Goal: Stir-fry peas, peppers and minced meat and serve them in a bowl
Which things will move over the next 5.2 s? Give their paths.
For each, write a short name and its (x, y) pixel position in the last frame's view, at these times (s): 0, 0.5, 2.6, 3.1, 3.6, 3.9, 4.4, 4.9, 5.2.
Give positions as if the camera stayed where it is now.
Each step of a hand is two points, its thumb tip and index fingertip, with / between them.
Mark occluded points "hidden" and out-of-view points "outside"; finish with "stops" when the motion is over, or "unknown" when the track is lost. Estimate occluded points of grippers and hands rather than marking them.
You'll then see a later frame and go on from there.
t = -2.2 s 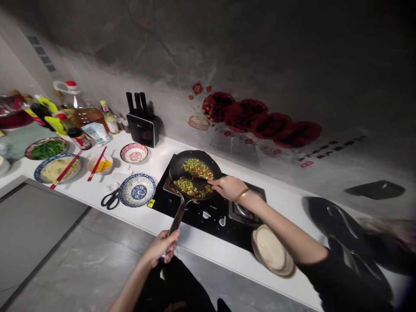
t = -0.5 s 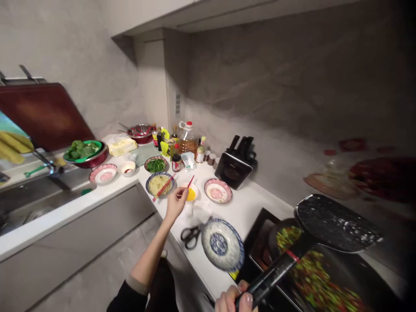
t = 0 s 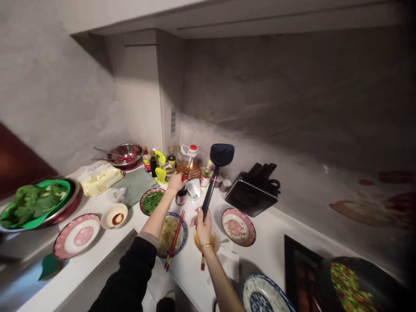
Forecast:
black spatula: (213, 180) (205, 162) (210, 171) (209, 169) (245, 219) (293, 286) hidden hidden hidden
dark sauce bottle with red flip cap: (181, 190) (184, 188) (183, 187) (178, 185) (187, 188) (217, 204) (315, 292) outside outside
left hand: (186, 180)/(183, 176) (187, 184)/(185, 183) (192, 183)/(191, 182) (180, 189)/(181, 180) (192, 195)/(188, 184) (220, 214)/(219, 197) outside/(335, 297) outside outside
right hand: (200, 209)/(198, 212) (191, 180)/(191, 180) (190, 180)/(187, 179) (193, 185)/(191, 184) unknown

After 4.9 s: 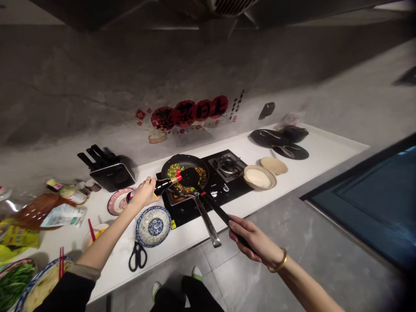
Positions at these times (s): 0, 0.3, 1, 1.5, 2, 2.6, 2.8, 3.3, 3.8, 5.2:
black spatula: (209, 199) (212, 197) (212, 196) (211, 196) (207, 184) (200, 176) (194, 173) (200, 187) (176, 195) (106, 205)
dark sauce bottle with red flip cap: (156, 188) (157, 188) (154, 187) (155, 186) (150, 187) (141, 206) (143, 209) (136, 212) (75, 227) (22, 236)
left hand: (157, 194)/(156, 184) (158, 193)/(157, 183) (155, 192)/(156, 182) (157, 192)/(156, 182) (158, 192)/(149, 183) (151, 210)/(139, 202) (153, 213)/(140, 205) (147, 216)/(133, 209) (90, 227)/(72, 222) (38, 238)/(18, 240)
right hand: (227, 222)/(222, 221) (228, 217)/(232, 226) (227, 215)/(234, 226) (228, 213)/(234, 224) (225, 189)/(222, 189) (218, 177)/(217, 176) (208, 175)/(207, 173) (219, 183)/(217, 182) (183, 195)/(185, 190) (31, 211)/(38, 213)

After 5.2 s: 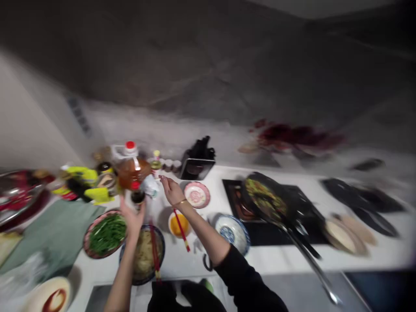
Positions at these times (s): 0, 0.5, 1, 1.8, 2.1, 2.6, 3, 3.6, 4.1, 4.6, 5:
black spatula: (294, 231) (308, 236) (358, 229) (352, 223) (370, 223) (373, 219) (367, 215) (339, 209) (328, 210) (329, 207) (350, 223)
stir-fried peas, peppers and minced meat: (265, 197) (265, 197) (265, 202) (269, 204) (270, 206) (270, 206) (270, 206) (270, 205) (273, 209) (274, 208) (279, 215)
left hand: (148, 204)/(132, 197) (311, 284)/(309, 291) (340, 283)/(342, 292) outside/(378, 311) (321, 250)/(316, 251) (305, 243)/(297, 239) (348, 258)/(342, 259) (346, 276)/(338, 281) (335, 272)/(332, 280) (336, 272)/(330, 279) (337, 273)/(328, 280)
right hand: (166, 183)/(162, 184) (317, 248)/(316, 240) (361, 232)/(346, 224) (358, 231)/(344, 222) (358, 225)/(343, 217) (356, 220)/(339, 212) (349, 213)/(336, 210) (328, 211)/(317, 205) (333, 218)/(320, 210) (332, 215)/(319, 206) (354, 223)/(340, 217)

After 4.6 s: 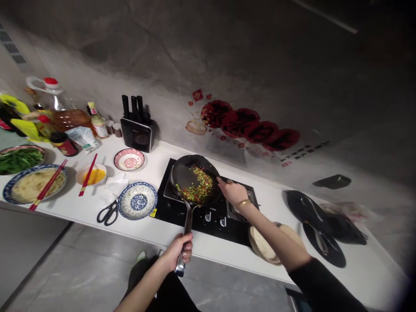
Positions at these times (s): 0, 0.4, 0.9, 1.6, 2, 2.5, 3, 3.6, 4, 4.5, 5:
black frying pan with steel handle: (196, 179) (197, 180) (195, 181) (197, 182) (197, 182) (197, 182) (197, 181) (182, 173) (140, 168) (130, 167) (136, 170)
black spatula: (213, 175) (224, 192) (223, 184) (207, 191) (221, 186) (230, 187) (240, 206) (210, 199) (167, 208) (138, 217) (138, 218)
stir-fried peas, peppers and minced meat: (197, 185) (197, 191) (196, 193) (195, 196) (198, 196) (198, 196) (198, 196) (179, 191) (140, 187) (126, 187) (133, 189)
left hand: (194, 233)/(190, 239) (195, 234)/(189, 240) (194, 233)/(189, 240) (196, 239)/(191, 242) (195, 240)/(189, 242) (195, 235)/(190, 243) (197, 232)/(188, 239) (180, 248)/(174, 252) (135, 252)/(130, 256) (96, 253)/(98, 253) (95, 253)/(97, 252)
right hand: (222, 187)/(220, 181) (233, 196)/(231, 193) (236, 197)/(235, 192) (224, 205)/(219, 197) (238, 203)/(233, 194) (246, 204)/(242, 197) (249, 218)/(244, 218) (229, 234)/(225, 227) (162, 248)/(158, 249) (108, 251)/(106, 249) (105, 250)/(104, 249)

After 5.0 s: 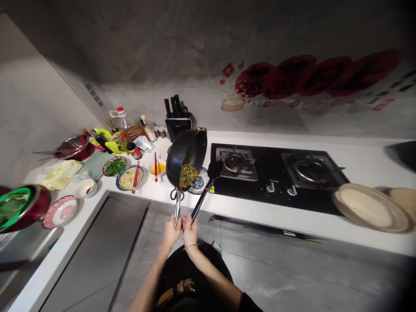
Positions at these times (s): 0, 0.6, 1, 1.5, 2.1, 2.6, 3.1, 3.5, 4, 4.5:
black frying pan with steel handle: (187, 159) (187, 160) (187, 159) (187, 159) (187, 157) (188, 157) (187, 156) (183, 154) stops
black spatula: (204, 192) (202, 189) (212, 189) (227, 193) (225, 184) (219, 175) (231, 182) (220, 179) (209, 180) (222, 178)
left hand: (181, 217)/(181, 219) (183, 218)/(183, 220) (183, 217)/(183, 219) (181, 217)/(182, 218) (181, 214)/(181, 214) (181, 215)/(180, 214) (181, 213)/(180, 209) stops
right hand: (188, 215)/(186, 217) (192, 212)/(191, 214) (222, 206)/(221, 197) (244, 208)/(241, 196) (250, 197)/(243, 186) (235, 184)/(231, 174) (251, 190)/(245, 179) (235, 201)/(233, 191) (233, 186)/(224, 177) (248, 184)/(239, 175)

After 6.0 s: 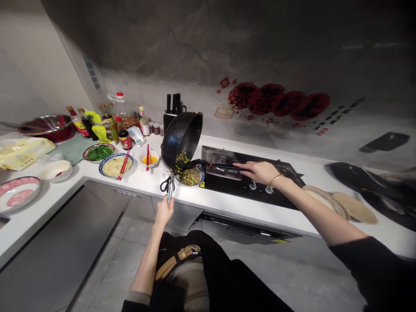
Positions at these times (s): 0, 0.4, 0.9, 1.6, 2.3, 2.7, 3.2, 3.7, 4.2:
black frying pan with steel handle: (182, 141) (182, 139) (181, 137) (183, 140) (186, 142) (187, 140) (182, 137) (161, 132) (110, 150)
black spatula: (219, 166) (209, 166) (213, 167) (216, 172) (221, 175) (226, 174) (220, 164) (226, 171) (195, 156)
left hand: (173, 199)/(172, 199) (173, 198)/(172, 199) (174, 198)/(173, 200) (174, 200)/(172, 201) (174, 202)/(171, 200) (175, 199)/(173, 200) (176, 197)/(175, 199) (169, 190)/(164, 197) (147, 218)/(148, 230)
right hand: (241, 170)/(233, 163) (225, 175)/(220, 166) (234, 172)/(226, 165) (235, 183)/(229, 173) (243, 185)/(236, 176) (249, 184)/(242, 174) (242, 172)/(232, 164) (243, 191)/(237, 187) (217, 182)/(210, 181)

